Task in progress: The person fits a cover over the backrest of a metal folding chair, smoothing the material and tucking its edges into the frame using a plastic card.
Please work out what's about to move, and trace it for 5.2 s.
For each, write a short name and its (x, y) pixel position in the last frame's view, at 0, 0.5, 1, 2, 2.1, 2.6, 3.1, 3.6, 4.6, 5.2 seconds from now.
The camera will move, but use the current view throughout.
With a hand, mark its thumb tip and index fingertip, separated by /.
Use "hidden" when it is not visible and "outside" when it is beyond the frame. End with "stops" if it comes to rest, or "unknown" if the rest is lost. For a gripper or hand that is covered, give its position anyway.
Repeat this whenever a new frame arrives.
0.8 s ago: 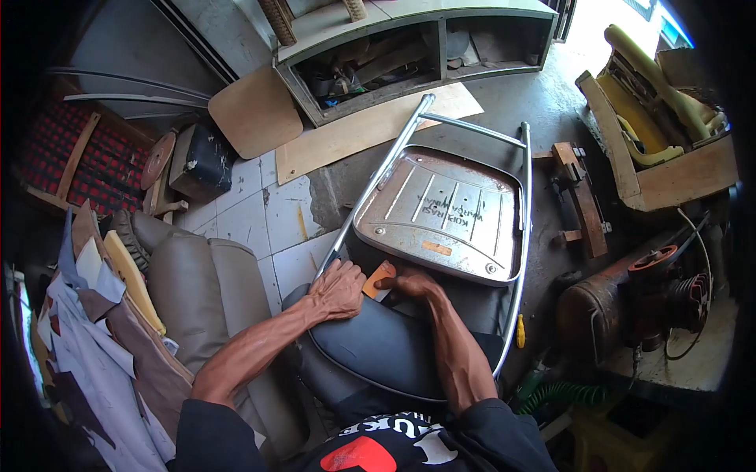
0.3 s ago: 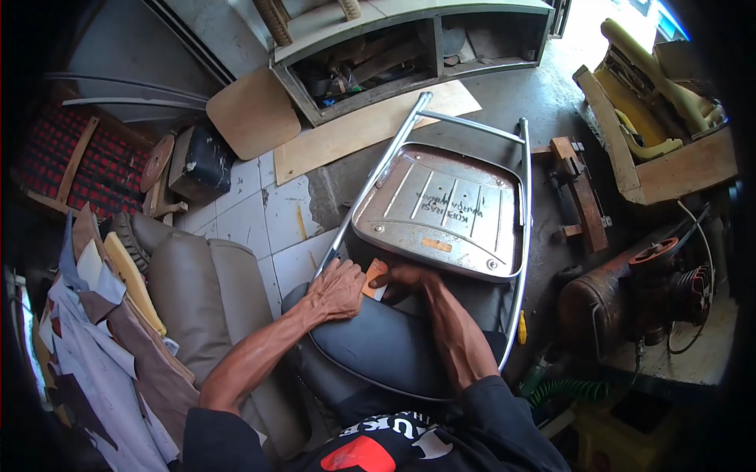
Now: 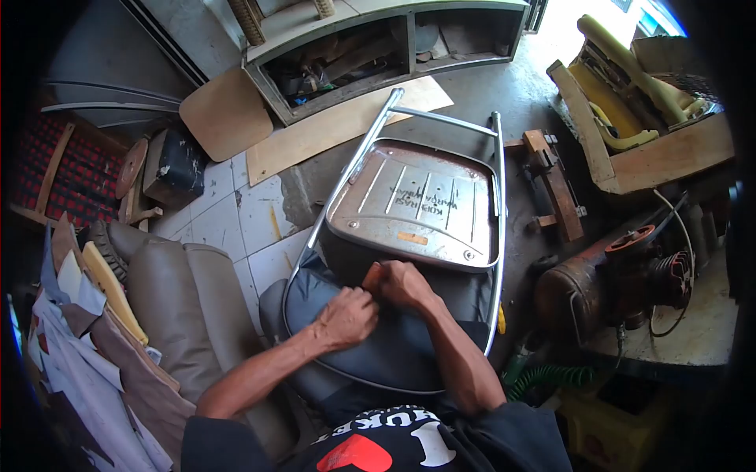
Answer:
orange plastic card: (372, 277) (412, 281) (407, 282) (517, 307) (514, 307) (513, 315) (499, 328) (508, 335) (492, 334) (488, 333)
dark vinyl backrest cover: (380, 342) (386, 340) (388, 337) (385, 332) (385, 332) (393, 331) (401, 332) (408, 331) (409, 330) (400, 330)
left hand: (375, 318)/(371, 312) (384, 307)/(379, 303) (386, 293)/(376, 297) (442, 319)/(429, 310) (458, 318)/(442, 312) (481, 318)/(476, 313) (473, 319)/(466, 315) stops
right hand: (378, 281)/(381, 279) (413, 282)/(416, 274) (405, 281)/(414, 278) (524, 304)/(514, 300) (526, 310)/(516, 302) (524, 322)/(517, 310) (498, 333)/(500, 335) (507, 336)/(515, 329) (490, 339)/(494, 332) (486, 340)/(486, 342)

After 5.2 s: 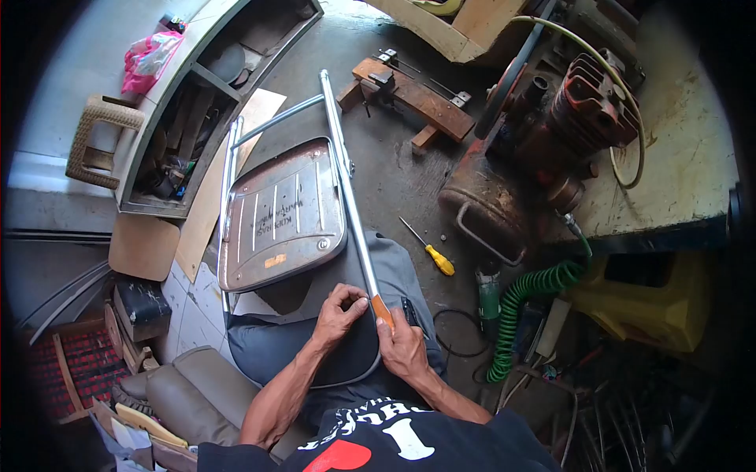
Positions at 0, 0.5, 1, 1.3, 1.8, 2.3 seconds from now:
orange plastic card: (382, 312) (379, 305) (379, 310) (381, 317) (381, 330) (391, 390)
left hand: (367, 302)/(365, 300) (369, 297)/(365, 296) (368, 288)/(362, 287) (371, 296)/(366, 295) (369, 283)/(363, 281) (370, 296)/(366, 294)
right hand: (380, 321)/(388, 320) (380, 315)/(389, 314) (376, 314)/(386, 312) (380, 327)/(389, 324) (376, 329)/(388, 326) (396, 399)/(399, 390)

